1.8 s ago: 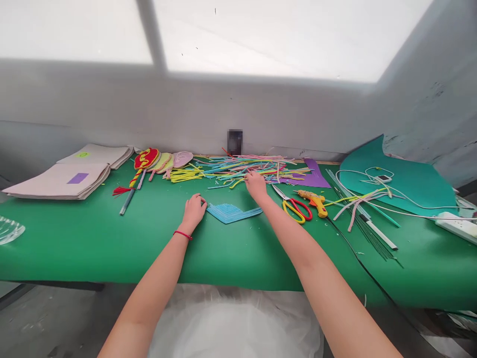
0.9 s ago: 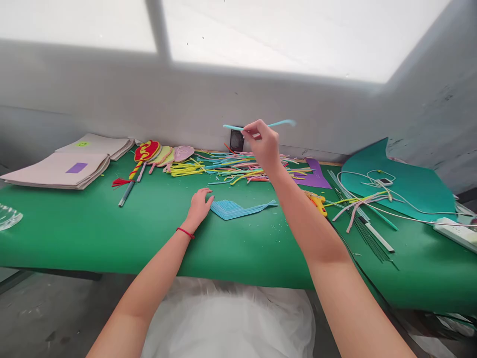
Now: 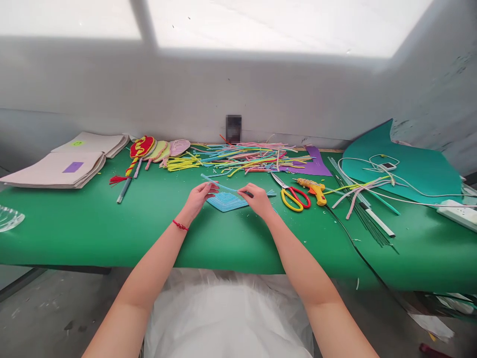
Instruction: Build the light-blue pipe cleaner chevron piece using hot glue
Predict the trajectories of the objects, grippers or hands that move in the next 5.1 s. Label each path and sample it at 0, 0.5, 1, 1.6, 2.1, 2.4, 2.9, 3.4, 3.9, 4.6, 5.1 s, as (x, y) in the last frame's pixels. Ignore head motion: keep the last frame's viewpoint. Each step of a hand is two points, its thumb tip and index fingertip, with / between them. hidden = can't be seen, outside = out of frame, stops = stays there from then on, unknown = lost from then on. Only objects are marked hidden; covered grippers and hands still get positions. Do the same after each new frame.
single light-blue pipe cleaner: (236, 191) (231, 196) (225, 194) (232, 191) (247, 188) (238, 209) (239, 205) (240, 208) stops
left hand: (212, 184)/(218, 184) (222, 193)/(224, 195) (217, 191)/(218, 191) (206, 191)/(206, 189) (205, 198)/(205, 197) (200, 187)/(202, 188) (201, 191)/(207, 187) (235, 210)/(230, 193) stops
right hand: (238, 193)/(237, 195) (235, 197)/(232, 199) (229, 195)/(227, 189) (244, 192)/(241, 192) (251, 190)/(250, 193) (236, 206)/(237, 208) (239, 205)/(240, 208) (240, 208)/(242, 209) (239, 208)/(238, 206) (233, 206)/(234, 207) (233, 207)/(234, 209)

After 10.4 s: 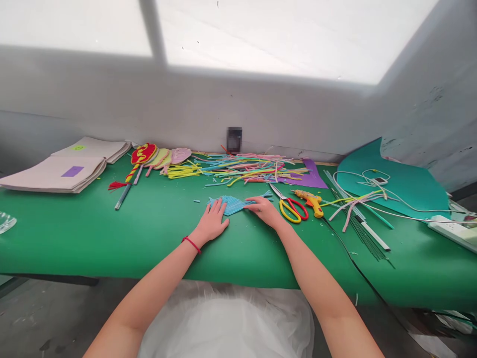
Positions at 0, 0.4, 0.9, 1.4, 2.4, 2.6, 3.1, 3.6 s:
light-blue pipe cleaner chevron piece: (233, 205) (233, 205) (233, 205) (233, 205) (233, 205) (233, 205) (233, 204) (228, 184)
orange hot glue gun: (312, 200) (312, 200) (312, 200) (312, 200) (313, 198) (313, 198) (296, 178) (296, 180)
left hand: (228, 219)/(226, 203) (228, 218)/(226, 203) (226, 214)/(226, 202) (226, 214)/(227, 203) (225, 211)/(226, 199) (217, 202)/(218, 194) (224, 205)/(224, 198) (221, 186)/(216, 180)
right hand: (249, 207)/(243, 208) (250, 213)/(241, 209) (248, 213)/(242, 210) (245, 212)/(239, 203) (312, 201)/(318, 206) (315, 199)/(321, 204) (297, 184)/(295, 186) (294, 186)/(293, 191)

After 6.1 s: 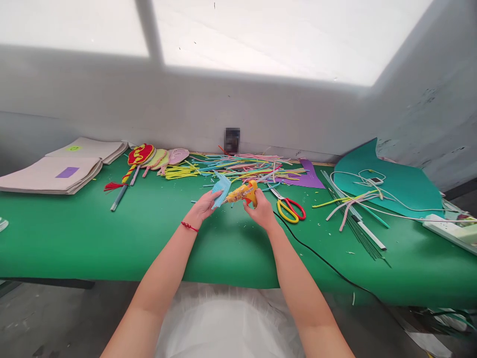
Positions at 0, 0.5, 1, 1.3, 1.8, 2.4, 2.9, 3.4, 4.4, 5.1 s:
orange hot glue gun: (245, 192) (245, 192) (247, 191) (247, 190) (250, 189) (254, 186) (256, 185) (258, 184) stops
right hand: (245, 202)/(248, 197) (245, 202)/(248, 198) (247, 201)/(249, 197) (248, 200)/(251, 196) (250, 199)/(254, 196) (254, 196)/(257, 192) (256, 195)/(259, 191) stops

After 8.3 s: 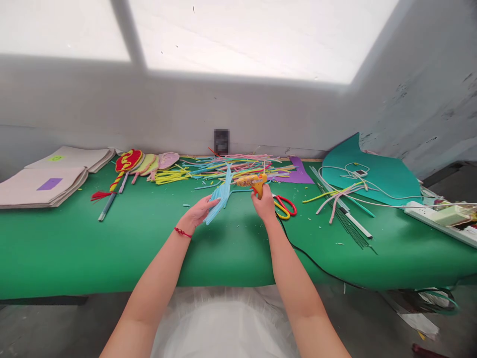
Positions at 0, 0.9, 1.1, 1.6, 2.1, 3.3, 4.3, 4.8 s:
light-blue pipe cleaner chevron piece: (221, 195) (219, 194) (216, 196) (211, 196) (208, 198) (215, 216) stops
single light-blue pipe cleaner: (236, 192) (236, 192) (236, 192) (236, 192) (235, 193) (227, 196) (215, 223) (208, 209)
orange hot glue gun: (254, 181) (263, 182) (283, 187) (293, 191) (297, 197) stops
left hand: (221, 200)/(222, 199) (219, 199)/(221, 196) (217, 197)/(219, 194) (212, 197)/(214, 193) (207, 201)/(209, 199) (217, 210)/(222, 209) (196, 221)/(203, 217) (207, 214)/(209, 207)
right hand: (254, 193)/(256, 189) (255, 191)/(265, 191) (274, 194)/(286, 194) (286, 193)/(291, 190) (248, 194)/(245, 196) (245, 198)/(243, 201) (228, 216)/(227, 220) (248, 203)/(249, 205)

